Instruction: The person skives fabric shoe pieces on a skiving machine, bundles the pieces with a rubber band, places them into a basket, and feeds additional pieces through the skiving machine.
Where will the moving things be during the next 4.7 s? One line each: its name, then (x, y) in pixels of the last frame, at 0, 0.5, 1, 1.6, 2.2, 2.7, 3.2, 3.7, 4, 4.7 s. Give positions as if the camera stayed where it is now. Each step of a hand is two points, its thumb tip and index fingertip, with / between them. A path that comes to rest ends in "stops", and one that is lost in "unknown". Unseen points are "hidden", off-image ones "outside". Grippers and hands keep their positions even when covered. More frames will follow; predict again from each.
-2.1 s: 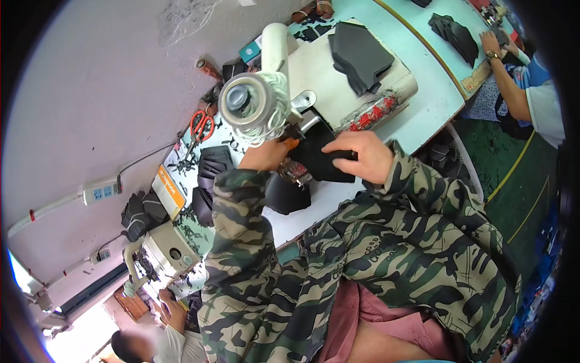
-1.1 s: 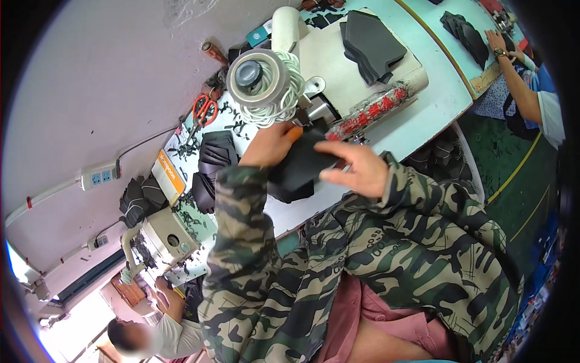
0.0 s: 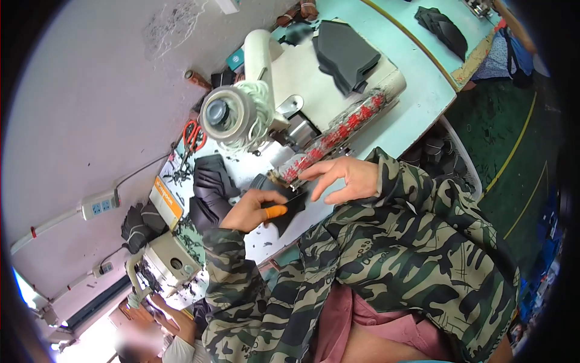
black fabric shoe piece: (279, 203) (297, 178) (325, 155) (285, 189) (339, 47) (349, 51) stops
black fabric shoe piece: hidden (281, 201) (281, 201) (281, 201) (281, 201) (281, 201) (282, 199) (301, 185) (295, 178) (299, 194)
left hand: (282, 213)/(283, 208) (271, 163)/(274, 166) (297, 174)/(312, 184) (275, 166)/(275, 169) (261, 194)/(255, 187) (262, 198)/(255, 193) (259, 196)/(253, 186) (276, 179)/(281, 182) (273, 161)/(274, 161) (282, 183)/(289, 189)
right hand: (327, 202)/(314, 197) (311, 175)/(298, 161) (339, 148)/(324, 134) (308, 204)/(296, 184) (376, 56)/(357, 42) (334, 158)/(323, 149) (326, 181)/(315, 172) (317, 179)/(306, 168) (311, 177)/(299, 163) (323, 195)/(309, 178)

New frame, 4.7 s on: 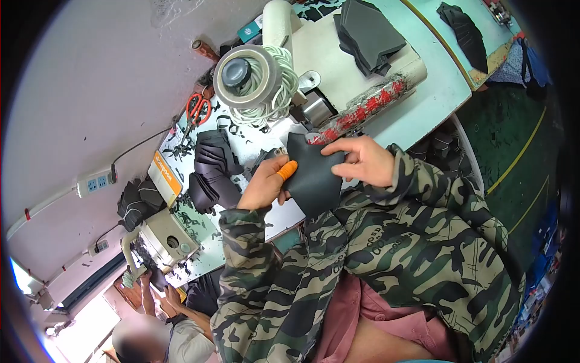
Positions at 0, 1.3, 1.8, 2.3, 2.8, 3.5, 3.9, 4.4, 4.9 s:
black fabric shoe piece: (314, 175) (375, 31) (375, 31) (375, 31) (375, 31) (375, 31) (375, 31) hidden hidden
black fabric shoe piece: (294, 187) (294, 187) (305, 178) (316, 164) (346, 114) (299, 169) (334, 128) (373, 28) (377, 29)
black fabric shoe piece: hidden hidden hidden (295, 184) (295, 184) (295, 184) (295, 184) (295, 184) (317, 165)
left hand: (292, 162)/(299, 169) (272, 180)/(259, 166) (271, 178)/(258, 165) (286, 156)/(289, 156) (297, 130)/(293, 128) (285, 146)/(286, 144) (294, 126)/(295, 132) (270, 182)/(258, 167) (287, 161)/(288, 161)
right hand: (337, 178)/(322, 159) (386, 84)/(376, 70) (327, 143)/(329, 140) (327, 153)/(316, 140) (344, 111)/(330, 100) (317, 177)/(308, 158) (344, 137)/(342, 129) (401, 58)/(385, 44) (334, 165)/(321, 152)

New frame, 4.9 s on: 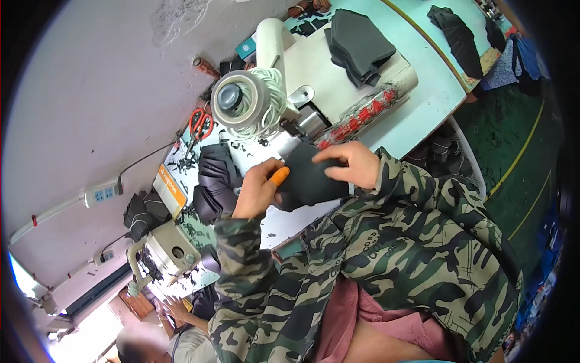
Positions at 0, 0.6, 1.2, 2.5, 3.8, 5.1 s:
black fabric shoe piece: (311, 176) (326, 138) (296, 183) (364, 39) (364, 39) hidden
black fabric shoe piece: (285, 203) (285, 203) (285, 203) (285, 203) (319, 181) (359, 35)
left hand: (284, 173)/(286, 172) (289, 139)/(286, 136) (286, 167)/(288, 172) (272, 192)/(261, 182) (290, 166)/(303, 175) (274, 194)/(262, 183)
right hand: (328, 175)/(316, 164) (335, 132)/(326, 124) (324, 204)/(313, 189) (370, 111)/(356, 99) (339, 189)/(329, 177) (392, 66)/(376, 50)

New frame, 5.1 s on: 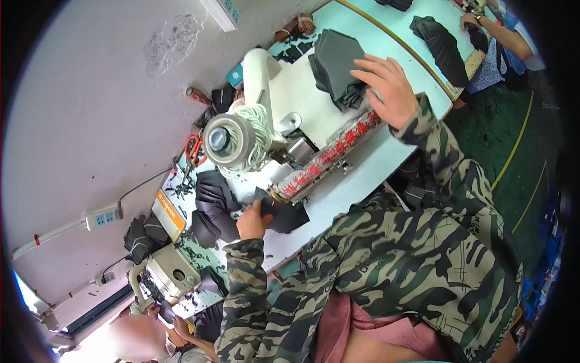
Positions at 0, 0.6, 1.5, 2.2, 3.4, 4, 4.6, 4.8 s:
black fabric shoe piece: (284, 213) (305, 193) (324, 168) (292, 191) (346, 60) stops
black fabric shoe piece: hidden (284, 223) (284, 223) (284, 223) (284, 217) (297, 188) (305, 189) (298, 207)
left hand: (270, 217)/(258, 206) (279, 197)/(284, 201) (296, 188)/(309, 194) (283, 161)/(282, 156) (291, 228)/(289, 227) (278, 173)/(275, 175) (290, 186)/(305, 191) (286, 194)/(289, 200)
right hand: (373, 87)/(356, 73) (317, 199)/(305, 186) (335, 157)/(320, 149) (309, 197)/(307, 175) (329, 208)/(317, 203) (317, 197)/(305, 181) (334, 196)/(318, 180) (321, 214)/(306, 197)

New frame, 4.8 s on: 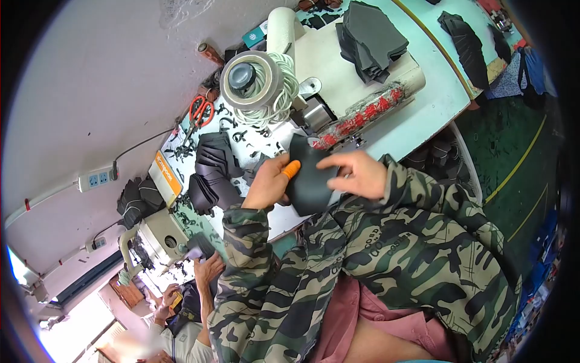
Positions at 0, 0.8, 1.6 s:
black fabric shoe piece: (310, 177) (334, 134) (381, 33)
left hand: (295, 163)/(298, 170) (292, 134)/(296, 142) (268, 187)/(258, 185)
right hand: (332, 189)/(318, 169) (345, 135)/(345, 118) (342, 164)/(331, 156)

